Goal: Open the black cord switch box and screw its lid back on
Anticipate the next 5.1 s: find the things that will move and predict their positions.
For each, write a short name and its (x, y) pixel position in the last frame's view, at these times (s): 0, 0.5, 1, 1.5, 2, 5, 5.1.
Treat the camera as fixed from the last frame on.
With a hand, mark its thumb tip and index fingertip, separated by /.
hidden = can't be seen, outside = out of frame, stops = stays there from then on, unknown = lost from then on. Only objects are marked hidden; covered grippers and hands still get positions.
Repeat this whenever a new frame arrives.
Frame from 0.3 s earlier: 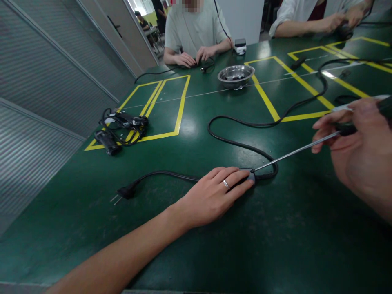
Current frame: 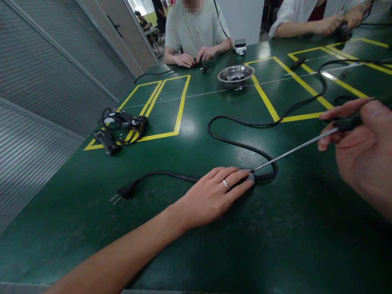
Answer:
left hand: (236, 195)/(254, 182) (237, 195)/(254, 183) (236, 195)/(253, 182) (237, 195)/(254, 182) (237, 195)/(254, 183) (232, 191)/(235, 169) (232, 192)/(235, 169)
right hand: (364, 108)/(351, 110) (381, 108)/(353, 101) (360, 104)/(358, 111) (370, 105)/(350, 107) (390, 108)/(358, 93) unknown

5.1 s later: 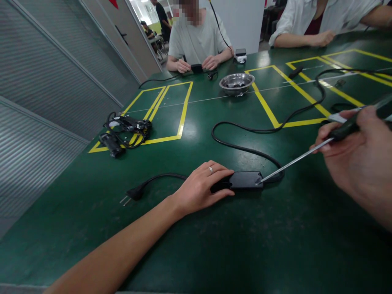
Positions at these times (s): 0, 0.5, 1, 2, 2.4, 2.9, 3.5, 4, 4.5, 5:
long screwdriver with dark green handle: (330, 140) (301, 145) (295, 148) (303, 150) (305, 152) stops
left hand: (234, 194)/(237, 172) (233, 194)/(236, 172) (233, 195)/(236, 173) (234, 196)/(230, 180) (235, 195)/(227, 182) stops
right hand: (367, 107)/(347, 112) (326, 120)/(311, 126) (317, 126)/(305, 129) (324, 132)/(320, 127) (329, 141)/(325, 116) (326, 141)/(324, 127) (324, 148)/(321, 115) (321, 143)/(320, 124) (323, 147)/(324, 135) (329, 144)/(324, 119)

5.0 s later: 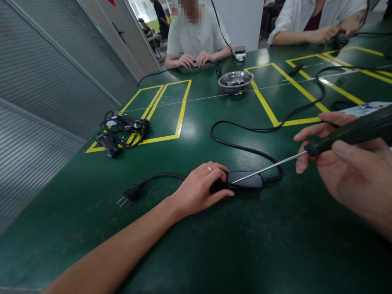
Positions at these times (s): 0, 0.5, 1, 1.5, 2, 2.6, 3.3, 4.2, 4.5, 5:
long screwdriver with dark green handle: (306, 153) (308, 157) (307, 154) (306, 150) (306, 152) (302, 149) (325, 162) (322, 176) stops
black switch box lid: (244, 179) (244, 180) (244, 180) (244, 180) (245, 180) (244, 179) (245, 179) (116, 178) (121, 171) (130, 165)
black switch box base: (244, 188) (244, 189) (244, 189) (244, 189) (245, 189) (244, 188) (247, 190) (119, 183) (122, 176) (132, 171)
black power cord with switch circuit board: (244, 181) (244, 182) (244, 182) (244, 182) (245, 182) (244, 182) (246, 183) (117, 180) (121, 172) (131, 167)
right hand: (330, 143)/(325, 117) (323, 141)/(323, 137) (327, 141)/(325, 138) (327, 142)/(325, 131) (326, 140)/(322, 133) (322, 139)/(321, 123) (302, 133)/(304, 129) (301, 146)/(306, 145) stops

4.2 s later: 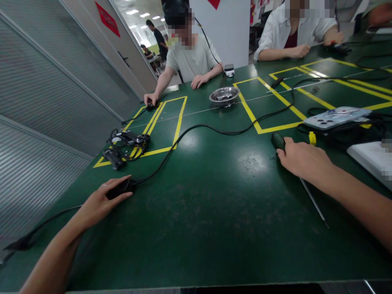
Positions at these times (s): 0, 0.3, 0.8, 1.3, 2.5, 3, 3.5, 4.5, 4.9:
long screwdriver with dark green handle: (298, 174) (296, 173) (296, 173) (300, 163) stops
black switch box lid: (121, 187) (125, 181) (132, 176) (171, 171) (260, 138) (258, 149) (265, 147) stops
black switch box base: (123, 192) (126, 186) (134, 181) (130, 184) (131, 185) (133, 183) (137, 181) (218, 166) (220, 193)
black power cord with switch circuit board: (122, 189) (125, 183) (133, 178) (129, 180) (130, 180) (133, 179) (128, 176) (133, 149) (197, 170)
left hand: (133, 188)/(136, 177) (132, 184)/(132, 174) (138, 181)/(137, 170) (172, 178)/(169, 158) (132, 180)/(131, 172) (139, 183)/(138, 173) (138, 177)/(132, 171) (139, 152)/(136, 140) (207, 175)/(201, 161)
right hand: (278, 149)/(285, 148) (281, 148)/(289, 150) (279, 150)/(287, 149) (238, 168)/(237, 143) (259, 138)/(256, 135) (250, 150)/(251, 136) (205, 191)/(203, 186) (226, 177)/(222, 173) (241, 197)/(234, 175)

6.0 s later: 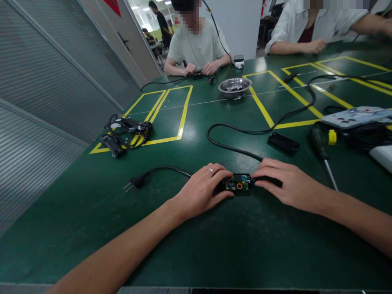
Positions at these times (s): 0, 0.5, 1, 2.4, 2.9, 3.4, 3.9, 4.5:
black switch box lid: (284, 143) (284, 143) (284, 143) (282, 143) (280, 153) (283, 146) (279, 153) (259, 170)
left hand: (233, 195)/(234, 176) (233, 195)/(233, 177) (234, 196)/(235, 177) (215, 186)/(216, 183) stops
right hand: (259, 184)/(250, 180) (259, 182)/(255, 179) (259, 184)/(255, 183) (277, 154)/(280, 139) (283, 160)/(282, 146) (285, 155)/(288, 137) (281, 161)/(285, 130) (266, 182)/(254, 152)

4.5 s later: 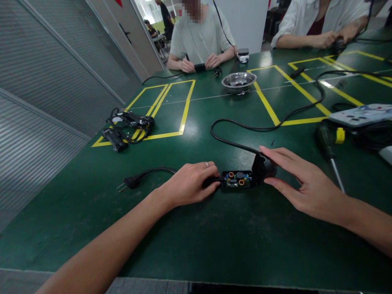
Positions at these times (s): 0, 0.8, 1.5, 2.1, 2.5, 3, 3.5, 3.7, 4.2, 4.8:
long screwdriver with dark green handle: (333, 161) (333, 161) (333, 161) (333, 161) (328, 151) (344, 129) (344, 130) (345, 134) (345, 137) (332, 140)
black switch box lid: (263, 167) (237, 175) (240, 171) (238, 177) (239, 176) (240, 173) stops
small black screw: (273, 142) (273, 142) (273, 142) (273, 142) (273, 142) (273, 142) (268, 147) (257, 159) (253, 165) (249, 168)
left hand: (218, 184)/(219, 180) (216, 183)/(218, 180) (230, 189)/(239, 168) (239, 193)/(246, 166) (235, 196)/(250, 186) (234, 191)/(250, 181) (235, 189)/(251, 181) stops
right hand: (270, 179)/(259, 148) (251, 186)/(230, 176) (254, 184)/(242, 170) (310, 139)/(337, 134) (321, 128)/(317, 139) (366, 111)/(390, 102) (365, 113)/(384, 107) (351, 119)/(368, 113) (345, 124)/(360, 124) (331, 128)/(345, 126)

